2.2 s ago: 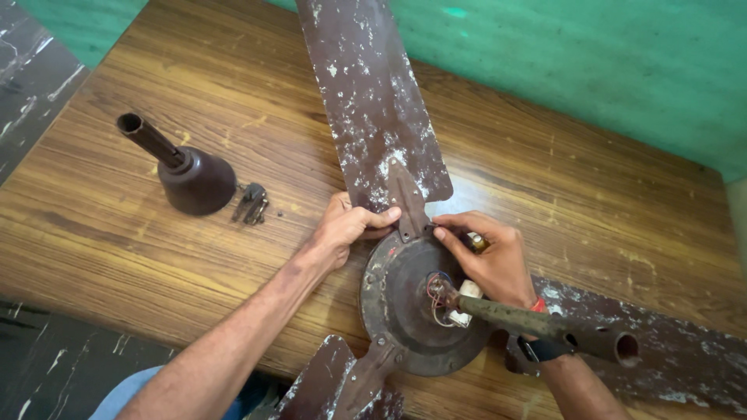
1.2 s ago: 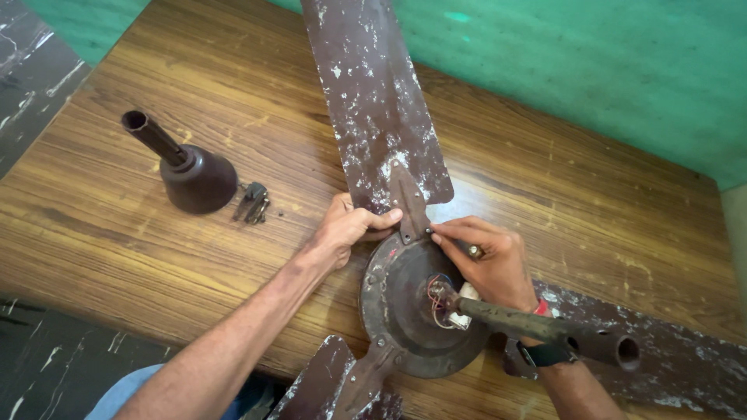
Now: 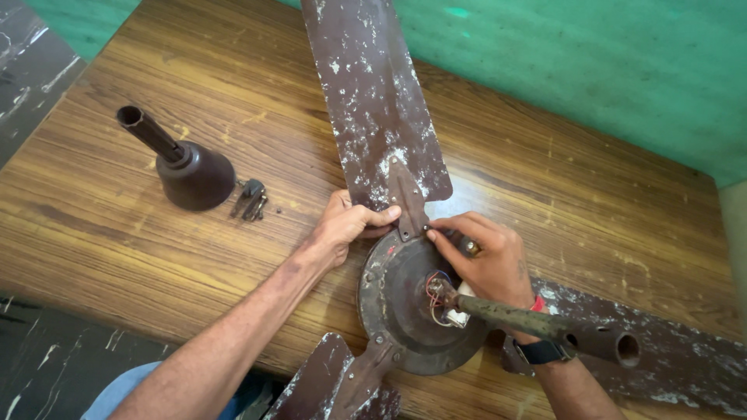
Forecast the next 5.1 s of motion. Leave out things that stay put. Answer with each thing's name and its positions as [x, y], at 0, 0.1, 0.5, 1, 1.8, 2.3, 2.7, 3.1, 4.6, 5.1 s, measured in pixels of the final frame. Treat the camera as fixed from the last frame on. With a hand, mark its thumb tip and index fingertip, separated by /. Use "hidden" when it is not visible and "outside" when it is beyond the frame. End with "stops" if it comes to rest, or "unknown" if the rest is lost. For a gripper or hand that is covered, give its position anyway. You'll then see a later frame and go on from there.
yellow tester screwdriver: [469, 246] [470, 245] [510, 231] [495, 237] [478, 233] [475, 227] [463, 226] [455, 229] stops
brown paint-flecked fan blade: [375, 105] [375, 105] [375, 101] [369, 87] [366, 88] [367, 89] [368, 91] [368, 94] stops
right hand: [435, 236]/[433, 224] [431, 239]/[431, 223] [514, 236]/[498, 179] [510, 223]/[515, 205] [495, 238]/[513, 216] [495, 234]/[508, 205] [481, 233]/[497, 209] [470, 237]/[484, 213] [468, 237]/[471, 218] [467, 238]/[472, 219]

